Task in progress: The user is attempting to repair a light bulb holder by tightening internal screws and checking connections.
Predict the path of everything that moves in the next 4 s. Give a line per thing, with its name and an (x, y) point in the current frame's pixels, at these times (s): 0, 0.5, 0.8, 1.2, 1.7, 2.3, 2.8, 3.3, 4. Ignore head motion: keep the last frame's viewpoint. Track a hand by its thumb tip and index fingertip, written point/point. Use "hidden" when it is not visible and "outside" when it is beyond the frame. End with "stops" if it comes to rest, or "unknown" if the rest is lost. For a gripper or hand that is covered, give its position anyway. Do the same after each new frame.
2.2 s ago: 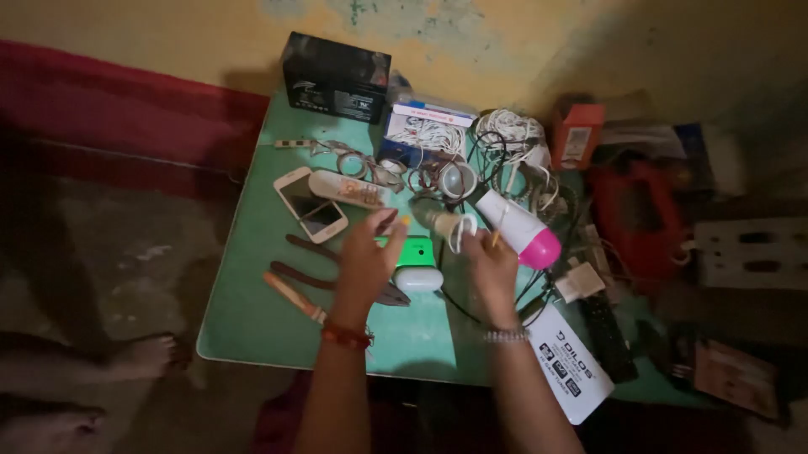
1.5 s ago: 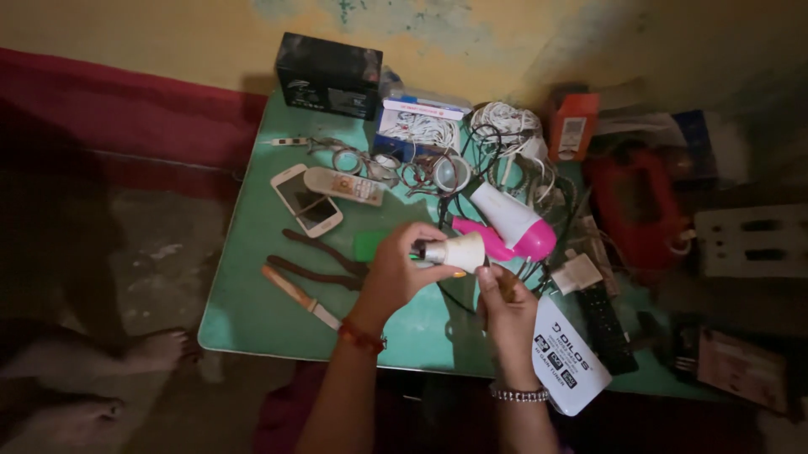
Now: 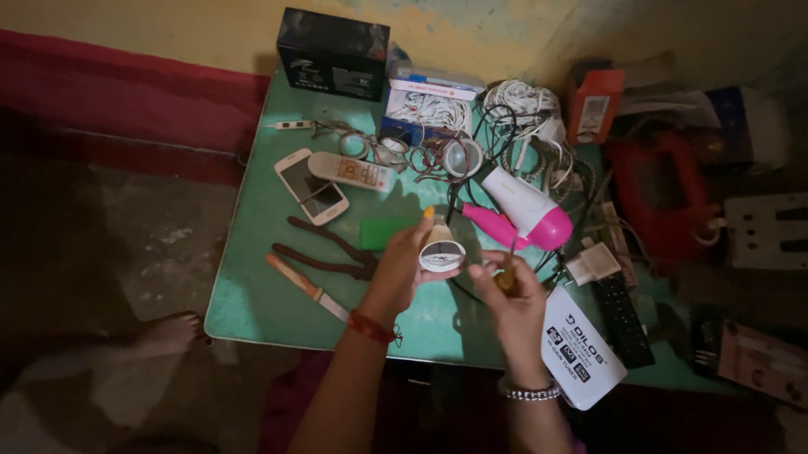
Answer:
cream LED bulb body: (441, 250) (449, 257) (459, 257) (455, 256) (463, 258) stops
yellow tester screwdriver: (509, 269) (502, 266) (511, 264) (507, 266) (508, 296) (596, 272) (543, 262) (538, 262) (535, 259)
left hand: (425, 217)/(447, 230) (436, 221)/(440, 217) (453, 235)/(451, 228) (457, 245)/(455, 232) (457, 239)/(472, 248) (455, 233)/(467, 249) (457, 239)/(465, 244) (458, 238)/(469, 250) (461, 238)/(467, 250)
right hand: (478, 268)/(487, 255) (476, 262)/(474, 266) (487, 260)/(482, 264) (484, 260)/(479, 266) (526, 261)/(507, 249) (558, 274)/(549, 278) (510, 264)/(508, 254) stops

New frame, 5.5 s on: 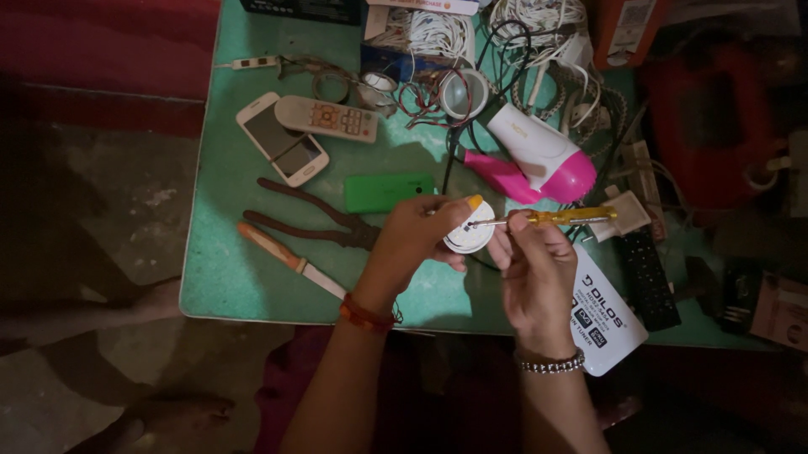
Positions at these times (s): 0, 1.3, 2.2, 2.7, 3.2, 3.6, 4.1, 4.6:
yellow tester screwdriver: (550, 217) (546, 216) (546, 214) (547, 215) (545, 216) (546, 216) (568, 229) (537, 215)
left hand: (466, 203)/(474, 215) (464, 201)/(472, 208) (465, 200)/(471, 206) (462, 201)/(468, 207) (459, 200)/(464, 205) (444, 189)/(460, 187) (438, 187)/(449, 174) (444, 189)/(468, 192)
right hand: (523, 221)/(519, 219) (521, 219)/(517, 211) (522, 217)/(516, 213) (519, 218)/(514, 219) (517, 219)/(513, 217) (523, 220)/(517, 216) (536, 225)/(533, 219) (495, 223)/(500, 210)

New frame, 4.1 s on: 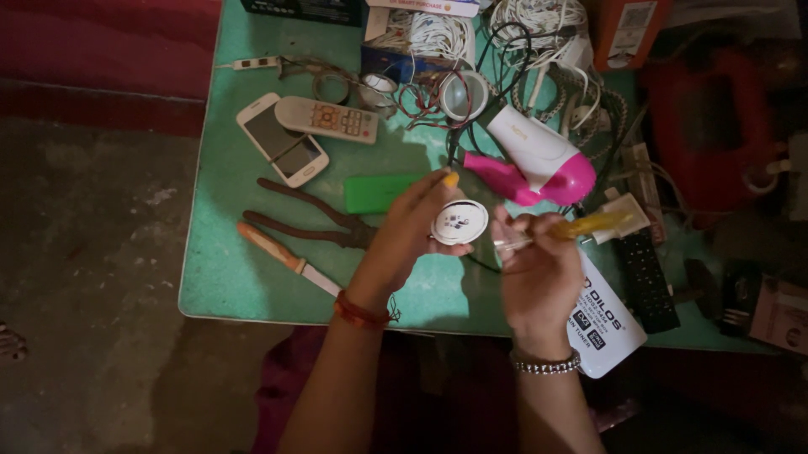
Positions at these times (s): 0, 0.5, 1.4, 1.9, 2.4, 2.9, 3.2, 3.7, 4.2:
cream LED bulb body: (460, 222) (466, 225) (474, 218) (471, 216) (474, 224) (480, 216) (484, 215) (481, 210) (475, 211)
yellow tester screwdriver: (571, 230) (539, 215) (538, 218) (544, 218) (543, 218) (536, 210) (549, 213) (542, 205) (536, 207)
left hand: (441, 186)/(452, 174) (447, 189)/(471, 192) (465, 209)/(477, 179) (472, 234)/(476, 184) (469, 218)/(480, 193) (468, 208)/(480, 186) (472, 209)/(486, 185) (465, 201)/(482, 196) (453, 196)/(470, 186)
right hand: (539, 226)/(536, 220) (497, 223)/(503, 210) (500, 218)/(501, 208) (504, 218)/(506, 209) (502, 218)/(501, 212) (497, 217)/(499, 203) (504, 212)/(503, 200) (499, 214)/(497, 198) (498, 218)/(496, 202)

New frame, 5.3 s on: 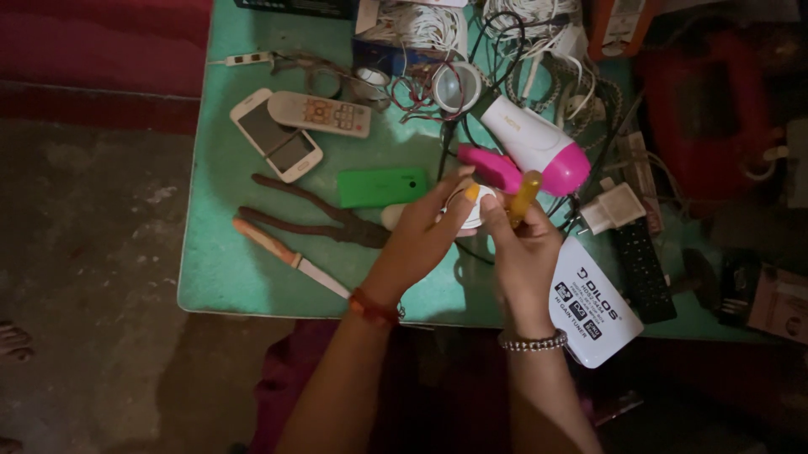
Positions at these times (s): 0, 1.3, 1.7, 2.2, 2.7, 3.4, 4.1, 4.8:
cream LED bulb body: (471, 207) (332, 167) (365, 181) (293, 159) (323, 149) (332, 147) (353, 150) (339, 168)
yellow tester screwdriver: (521, 202) (479, 211) stops
white translucent bulb dome: (456, 87) (456, 87) (456, 87) (456, 87) (450, 83) (447, 91) (467, 159) (454, 209)
left hand: (465, 202)/(471, 171) (306, 156)/(336, 149) (334, 163)/(375, 163) (288, 157)/(302, 147) (299, 143)/(331, 140) (307, 140)/(341, 135) (332, 146)/(355, 136) (313, 149)/(342, 143)
right hand: (490, 202)/(490, 195) (487, 225)/(498, 202) (443, 227)/(455, 186) (414, 250)/(406, 228) (445, 121)/(461, 49) (452, 133)/(462, 81) (450, 188)/(495, 138) (448, 213)/(490, 146)

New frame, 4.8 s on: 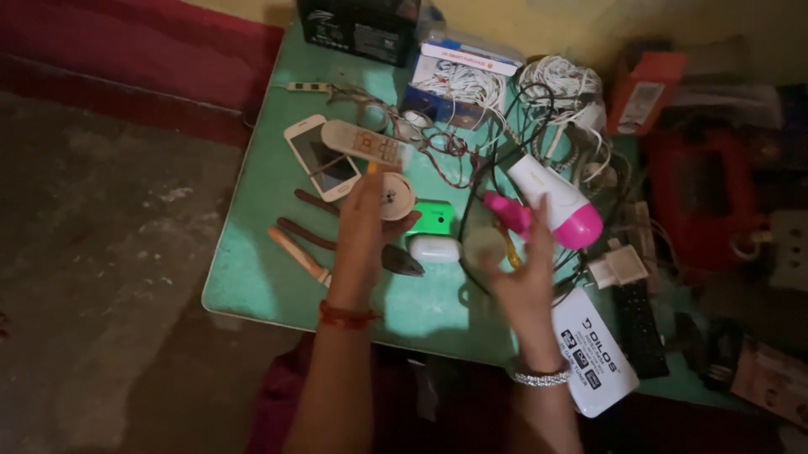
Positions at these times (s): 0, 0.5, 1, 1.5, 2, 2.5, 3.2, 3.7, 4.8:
cream LED bulb body: (391, 197) (395, 198) (409, 212) (300, 196) (303, 194) (301, 212) (302, 225) (325, 237) (401, 218)
tangled red and black wire: (451, 149) (469, 146) (468, 166) (469, 104) (461, 163) stops
black rectangular battery: (357, 26) (357, 26) (357, 26) (357, 26) (346, 6) (371, 27) (361, 16) (372, 28) (372, 28)
left hand: (374, 177)/(397, 175) (373, 173)/(394, 164) (376, 185)/(411, 179) (264, 193)/(291, 171) (270, 200)/(296, 173) (265, 195)/(304, 186) (282, 189)/(301, 207) (325, 195)/(346, 224) (366, 199)/(396, 191)
right hand: (484, 251)/(532, 198) (456, 180)/(459, 168) (478, 201)/(479, 193) (485, 124)/(495, 101) (365, 42)/outside (377, 51)/outside (392, 9)/outside (362, 263)/(347, 217) (486, 259)/(498, 226)

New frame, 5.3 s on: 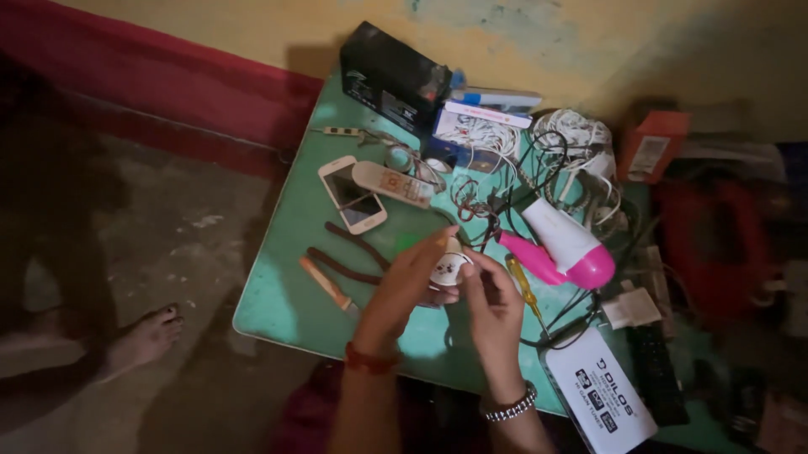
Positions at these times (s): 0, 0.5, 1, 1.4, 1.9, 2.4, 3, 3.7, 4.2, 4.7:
cream LED bulb body: (448, 264) (448, 250) (444, 256) (445, 252) (439, 257) (440, 260) (441, 259) (436, 249) (429, 249) (439, 253)
left hand: (438, 242)/(457, 230) (437, 241)/(443, 218) (438, 244)/(444, 227) (439, 247)/(448, 226) (436, 244)/(444, 228) (444, 260)/(449, 236) (443, 258)/(445, 230) (437, 254)/(407, 201) (438, 247)/(433, 233) (455, 252)/(425, 242)
right hand: (468, 270)/(465, 253) (460, 275)/(471, 263) (444, 275)/(463, 253) (430, 287)/(448, 271) (440, 279)/(459, 251) (427, 287)/(463, 262) (429, 285)/(463, 270) (425, 281)/(454, 272) (447, 277)/(472, 259) (464, 277)/(462, 281)

